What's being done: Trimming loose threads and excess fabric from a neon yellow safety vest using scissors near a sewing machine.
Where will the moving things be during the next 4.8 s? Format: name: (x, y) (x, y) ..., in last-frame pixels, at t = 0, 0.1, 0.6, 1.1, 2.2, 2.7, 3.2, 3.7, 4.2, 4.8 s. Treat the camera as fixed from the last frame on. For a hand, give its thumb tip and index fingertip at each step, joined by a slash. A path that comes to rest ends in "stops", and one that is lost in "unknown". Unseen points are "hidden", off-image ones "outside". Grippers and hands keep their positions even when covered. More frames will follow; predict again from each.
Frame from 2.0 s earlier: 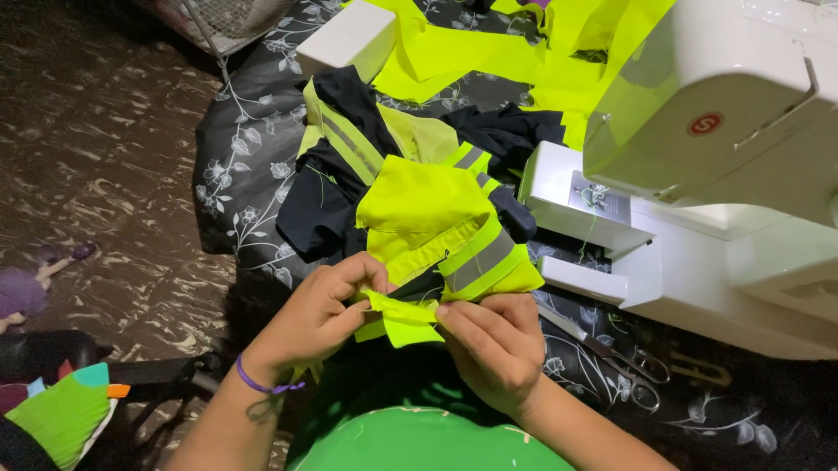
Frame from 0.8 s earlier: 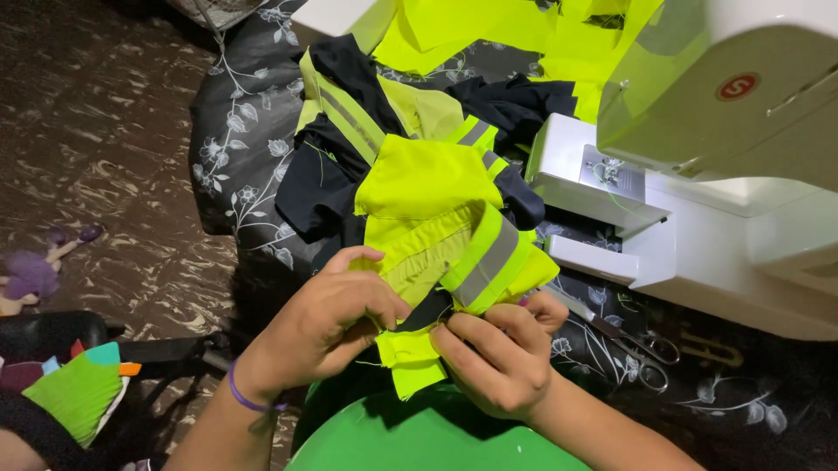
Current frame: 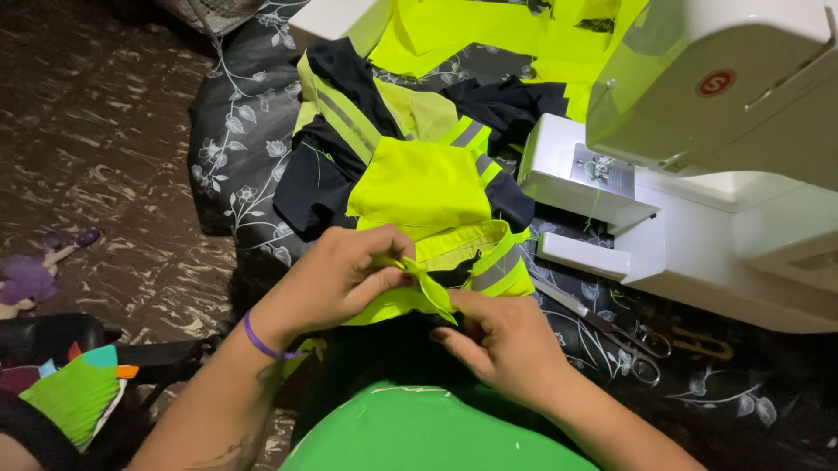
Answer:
neon yellow and navy safety vest: (412, 190) (414, 190) (415, 192) (414, 194) (414, 200) (416, 204) (418, 205) stops
left hand: (410, 275)/(411, 267) (417, 270)/(411, 264) (429, 267)/(424, 260) (427, 272)/(418, 266) (423, 298)/(423, 278) (418, 287)/(416, 286) (450, 366)/(429, 350) (431, 334)/(417, 331) (449, 350)/(465, 278) (459, 354)/(454, 361)
right hand: (436, 333)/(442, 322) (440, 328)/(440, 319) (442, 327)/(432, 307) (441, 335)/(480, 341) (461, 318)/(454, 309) (457, 328)/(462, 324) (470, 328)/(476, 330) (474, 331)/(478, 328) (470, 338)/(467, 332) (477, 359)/(486, 354)

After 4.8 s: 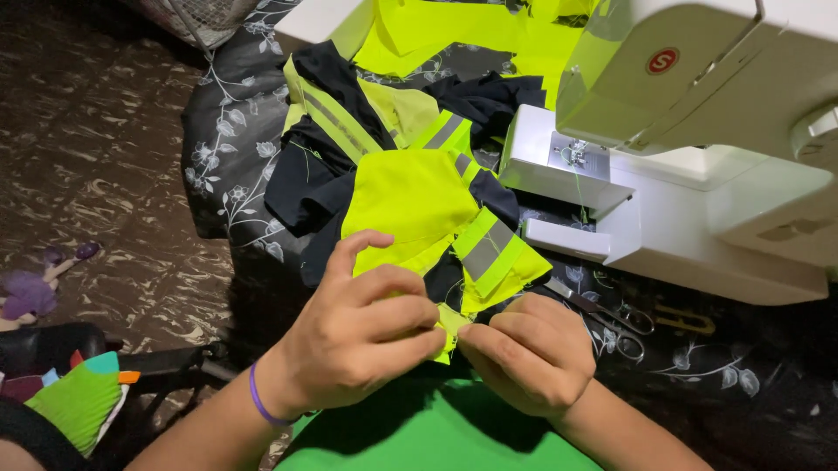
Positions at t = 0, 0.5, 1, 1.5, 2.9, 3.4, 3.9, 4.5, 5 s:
neon yellow and navy safety vest: (399, 196) (399, 196) (408, 195) (423, 184) (418, 188) (413, 190) stops
small gold thread snips: (682, 318) (682, 318) (682, 318) hidden (535, 342) (532, 341) (528, 347) (526, 349) (564, 296)
left hand: (436, 329)/(433, 337) (444, 343)/(418, 360) (449, 333)/(437, 338) (487, 322)/(475, 328) (495, 350)/(492, 340) (489, 362)/(487, 347) (486, 360)/(487, 348) (486, 362)/(487, 349) (491, 372)/(484, 363)
right hand: (457, 336)/(466, 331) (457, 336)/(470, 330) (473, 321)/(475, 314) (660, 344)/(636, 302) (540, 329)/(533, 374) (535, 329)/(536, 382) (530, 334)/(529, 384) (528, 336)/(534, 386) (502, 317)/(545, 324)

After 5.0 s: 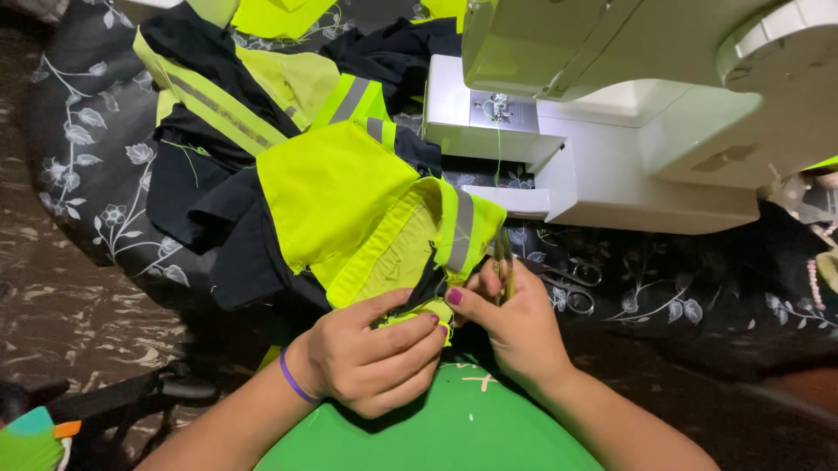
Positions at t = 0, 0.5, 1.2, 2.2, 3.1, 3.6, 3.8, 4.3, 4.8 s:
small gold thread snips: (505, 268) (515, 252) (477, 341) (461, 339) (460, 342) (473, 336) (499, 300) (508, 265) (521, 267)
left hand: (436, 370)/(431, 357) (434, 367)/(417, 365) (432, 382)/(419, 373) (430, 387)/(419, 377) (433, 389)/(417, 380) (433, 398)/(424, 384) (432, 394)/(421, 385) (424, 407)/(409, 400) (422, 341)/(423, 330)
right hand: (449, 295)/(495, 294) (453, 279)/(498, 278) (477, 331)/(505, 371) (462, 329)/(498, 363) (459, 334)/(495, 362) (470, 318)/(486, 362) (463, 323)/(492, 326) (446, 301)/(491, 286) (454, 303)/(501, 290)

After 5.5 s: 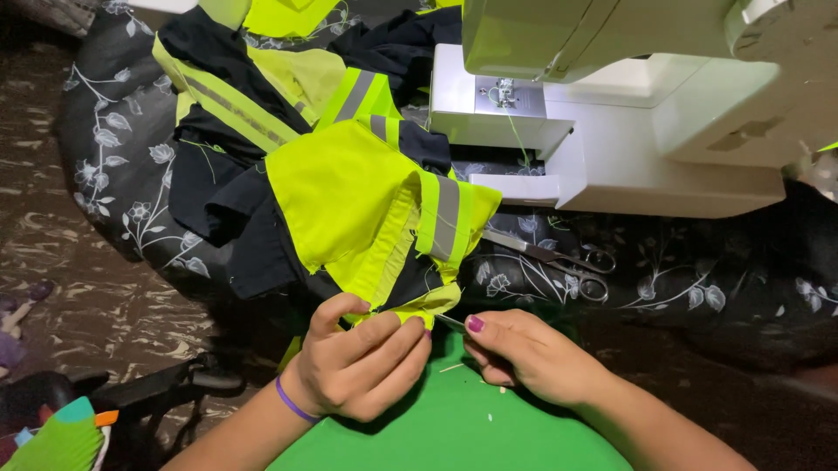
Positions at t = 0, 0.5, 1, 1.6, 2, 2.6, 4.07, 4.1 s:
small gold thread snips: (465, 328) (465, 331) (462, 330) (504, 287) (512, 280) (471, 342) stops
left hand: (425, 344)/(421, 344) (426, 347)/(421, 344) (431, 354)/(423, 349) (427, 360)/(422, 359) (432, 357)/(419, 355) (424, 370)/(416, 366) (431, 386)/(412, 382) (434, 389)/(412, 385)
right hand: (466, 320)/(487, 364) (467, 321)/(493, 364) (462, 323)/(495, 358) (446, 310)/(492, 310) (451, 303)/(500, 302) (474, 334)/(490, 384) (465, 335)/(488, 372) (465, 334)/(487, 373)

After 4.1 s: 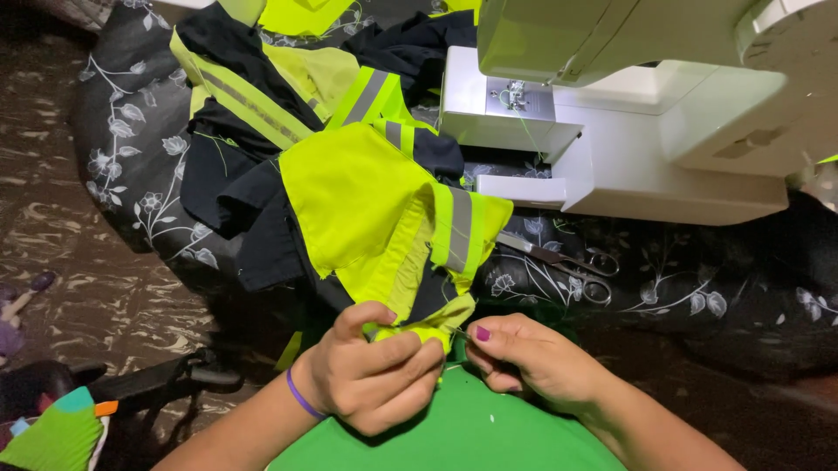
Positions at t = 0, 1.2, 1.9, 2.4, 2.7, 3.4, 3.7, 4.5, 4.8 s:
neon yellow and navy safety vest: (340, 183) (343, 186) (352, 182) (354, 184) (355, 187) (354, 188) (357, 186) stops
small gold thread snips: (471, 340) (527, 262) (504, 283) (505, 282) (523, 272) (538, 258) (528, 282) (505, 342) (510, 332)
left hand: (442, 380)/(420, 376) (425, 371)/(420, 375) (401, 315)/(413, 312) (442, 307)/(460, 295) (437, 300)/(467, 285) (447, 306)/(464, 287) (457, 303)/(470, 281) (453, 287)/(463, 259) (455, 290)/(465, 260)
right hand: (471, 330)/(492, 369) (470, 291)/(514, 284) (454, 331)/(493, 302) (452, 335)/(499, 302) (473, 310)/(509, 286) (483, 303)/(523, 277) (472, 324)/(512, 299) (506, 313)/(497, 369) (515, 301)/(502, 356)

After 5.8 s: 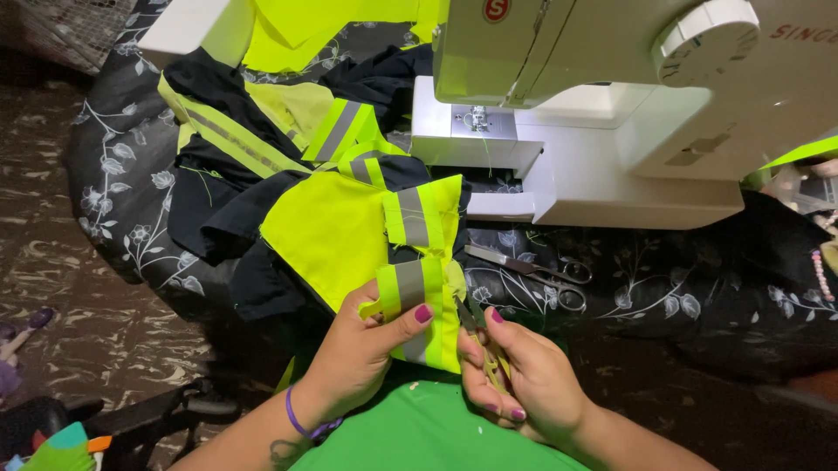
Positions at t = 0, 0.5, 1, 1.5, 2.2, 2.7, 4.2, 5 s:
small gold thread snips: (484, 343) (483, 352) (485, 349) (485, 344) (512, 289) (500, 300) (508, 281) (516, 273)
left hand: (431, 311)/(445, 283) (423, 306)/(434, 277) (423, 305)/(435, 277) (431, 311)/(444, 283) (425, 312)/(437, 277) (420, 303)/(439, 271) (424, 322)/(395, 267) (428, 337)/(440, 335)
right hand: (491, 307)/(475, 363) (481, 318)/(475, 375) (485, 314)/(476, 372) (488, 308)/(477, 364) (454, 322)/(497, 305) (456, 323)/(486, 319) (452, 305)/(495, 302) (457, 314)/(501, 303)

